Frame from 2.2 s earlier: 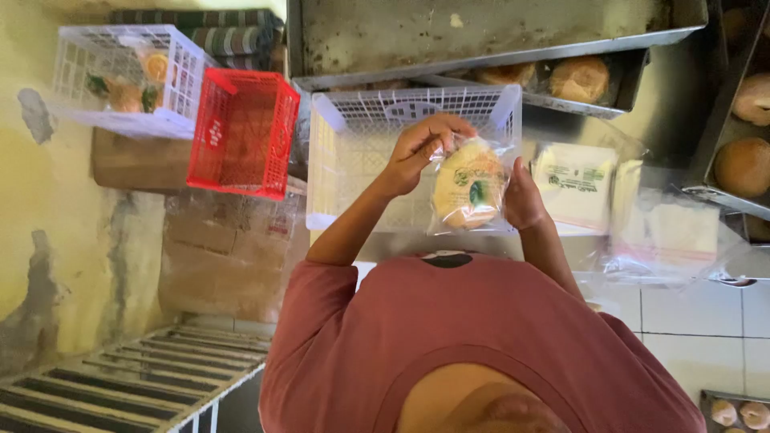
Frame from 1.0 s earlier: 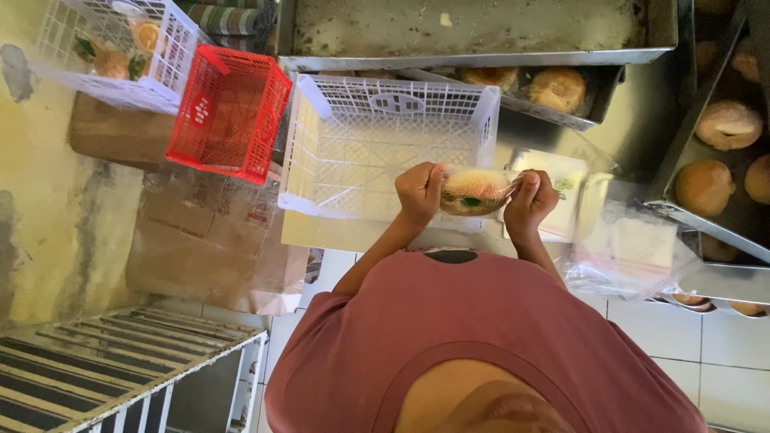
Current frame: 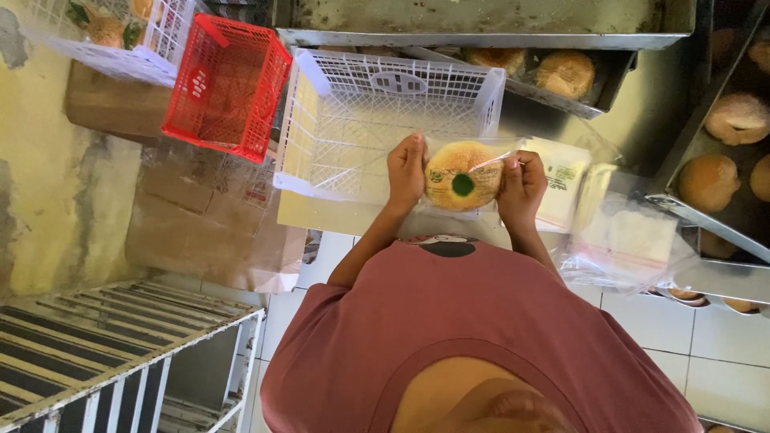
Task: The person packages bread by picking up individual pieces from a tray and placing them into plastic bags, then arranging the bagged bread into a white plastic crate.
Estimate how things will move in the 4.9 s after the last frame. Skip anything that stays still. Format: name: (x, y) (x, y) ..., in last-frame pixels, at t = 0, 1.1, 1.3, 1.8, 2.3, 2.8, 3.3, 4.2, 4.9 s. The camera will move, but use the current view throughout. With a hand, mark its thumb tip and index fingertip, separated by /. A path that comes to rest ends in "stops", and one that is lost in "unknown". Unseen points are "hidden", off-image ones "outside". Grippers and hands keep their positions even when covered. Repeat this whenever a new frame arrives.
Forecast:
bagged bun with green topping: (463, 176) (468, 151) (456, 157) (451, 181) (461, 167) (440, 120) (449, 130) (469, 164) (475, 178)
left hand: (413, 138)/(420, 161) (413, 145)/(421, 119) (399, 145)/(407, 117) (420, 154)/(433, 131) (421, 137)/(434, 106) (420, 132)/(420, 115) (425, 179)/(424, 123) (466, 169)/(463, 149) (478, 165)/(483, 164)
right hand: (512, 159)/(508, 163) (538, 140)/(549, 130) (525, 146)/(533, 134) (479, 142)/(476, 142) (502, 110)/(493, 125) (473, 142)/(469, 159) (486, 154)/(485, 178) (473, 167)/(492, 126) (485, 182)/(488, 170)

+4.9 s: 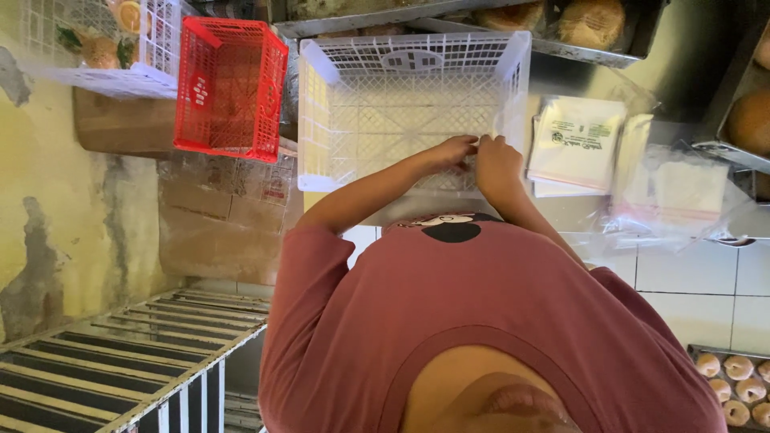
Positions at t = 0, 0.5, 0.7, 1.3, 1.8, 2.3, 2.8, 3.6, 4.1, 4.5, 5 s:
bagged bun with dark topping: hidden hidden hidden hidden hidden outside outside (474, 77) (465, 113) (504, 112) (461, 155)
left hand: (477, 144)/(483, 141) (485, 162)/(484, 132) (487, 162)/(480, 132) (478, 163)/(472, 122) (361, 139)/(351, 122) (350, 134)/(343, 121) (373, 132)/(369, 117) (408, 119)/(428, 128) (396, 140)/(414, 153) (417, 145)/(425, 155) (416, 111)/(430, 115)
right hand: (486, 161)/(487, 148) (488, 159)/(495, 124) (497, 145)/(527, 112) (518, 114)/(523, 92) outside outside outside (503, 146)/(503, 154) (538, 107)/(516, 89) (585, 86)/(557, 100) (521, 100)/(499, 115)

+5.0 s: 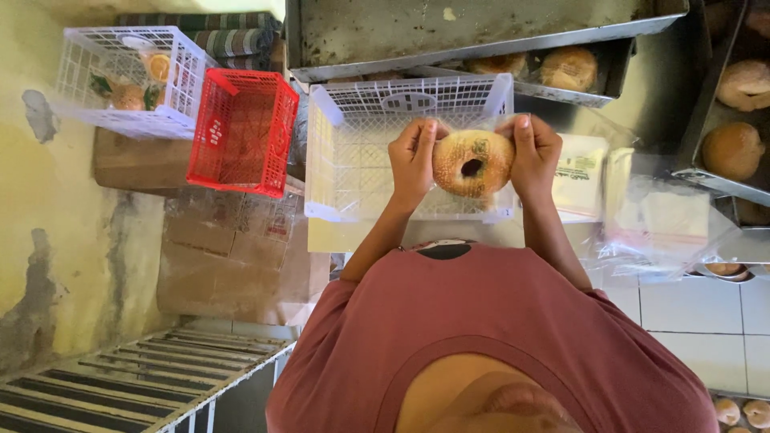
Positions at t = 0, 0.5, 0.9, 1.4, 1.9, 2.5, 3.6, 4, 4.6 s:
bagged bun with dark topping: (472, 164) (451, 148) (456, 143) (471, 162) (476, 178) (480, 181) (485, 191) stops
left hand: (431, 124)/(443, 129) (399, 115)/(415, 126) (424, 118)/(413, 103) (471, 147)/(458, 132) (487, 168)/(475, 150) (488, 187)/(475, 150) (322, 166)/(312, 151) (321, 166)/(309, 152) (372, 134)/(358, 120)
right hand: (525, 115)/(505, 130) (491, 127)/(482, 127) (462, 149)/(470, 136) (464, 170)/(485, 159) (485, 170)/(498, 163) (519, 154)/(532, 149) unknown

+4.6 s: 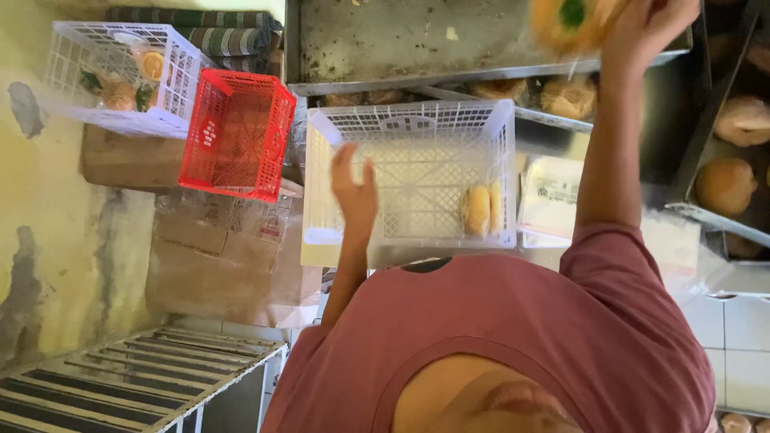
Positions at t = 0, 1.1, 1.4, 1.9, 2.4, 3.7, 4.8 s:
bagged bun with green topping: (573, 17) (438, 156) (436, 155) (479, 180) (502, 159) (464, 203) (459, 231)
left hand: (368, 162)/(355, 146) (373, 144)/(386, 145) (373, 138)/(386, 142) (452, 156)/(462, 150) (449, 197)/(460, 163) (470, 211)/(462, 178) (354, 207)/(334, 181)
right hand: outside (493, 184)/(485, 185) (484, 194)/(480, 203) (511, 151)/(492, 159) (568, 135)/(529, 137) (462, 173)/(477, 185) (489, 68)/(496, 76)

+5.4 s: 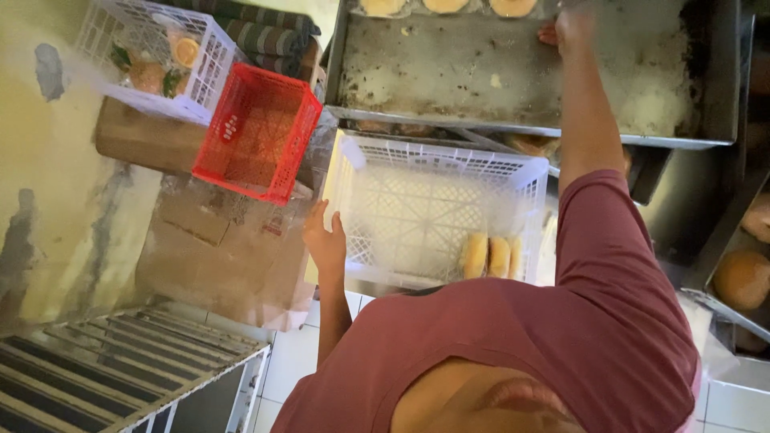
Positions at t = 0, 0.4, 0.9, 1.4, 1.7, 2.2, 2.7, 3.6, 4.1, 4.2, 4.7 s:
bagged bun with dark topping: (513, 5) (513, 5) (570, 22) (460, 209) (453, 247) (447, 248) (417, 212) (443, 241) (444, 244) (444, 253) (441, 252)
left hand: (336, 214)/(325, 202) (354, 207)/(345, 194) (368, 210)/(360, 197) (406, 217)/(408, 188) (422, 217)/(434, 211) (418, 215)/(428, 211) (372, 198)/(385, 196) (397, 207)/(407, 209) (412, 222)/(416, 229) (412, 222)/(416, 234) (402, 223)/(403, 237)
right hand: (563, 0)/(557, 11) (543, 10)/(542, 13) outside (500, 169)/(500, 165) (490, 213)/(481, 211) (495, 223)/(478, 227) (466, 239)/(456, 237) (487, 241)/(481, 251) (480, 241)/(477, 239) (481, 240)/(476, 237) (481, 234)/(483, 245)

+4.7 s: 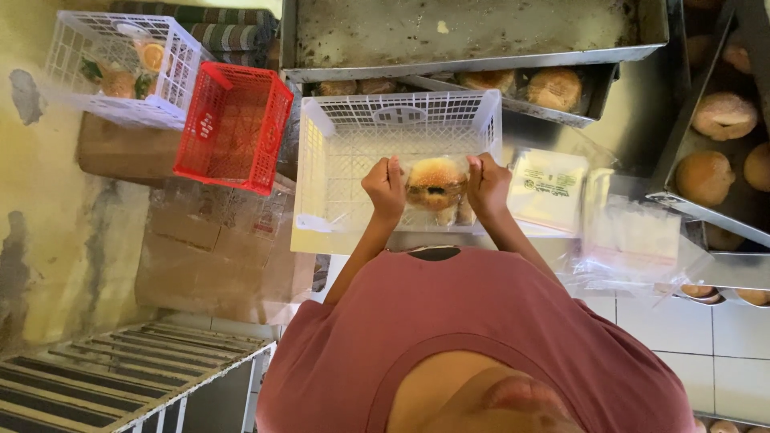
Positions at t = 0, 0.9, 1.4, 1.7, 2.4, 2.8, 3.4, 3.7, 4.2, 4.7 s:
bagged bun with dark topping: (436, 184) (452, 134) (439, 129) (443, 129) (451, 101) (445, 107) (438, 116) (442, 145) (443, 173) (450, 171)
left hand: (393, 156)/(396, 173) (393, 105)/(403, 130) (380, 98)/(395, 122) (382, 103)/(399, 124) (398, 86)/(408, 91) (401, 82)/(411, 84) (397, 87)/(407, 94) (430, 102)/(435, 104) (454, 131)/(451, 141) (455, 164)/(446, 147)
right hand: (471, 156)/(475, 170) (497, 89)/(488, 109) (475, 124)/(475, 131) (485, 133)/(485, 147) (497, 88)/(501, 86) (482, 114)/(486, 102) (476, 123)/(480, 117) (468, 152)/(477, 121) (444, 182)/(458, 147) (448, 184)/(465, 156)

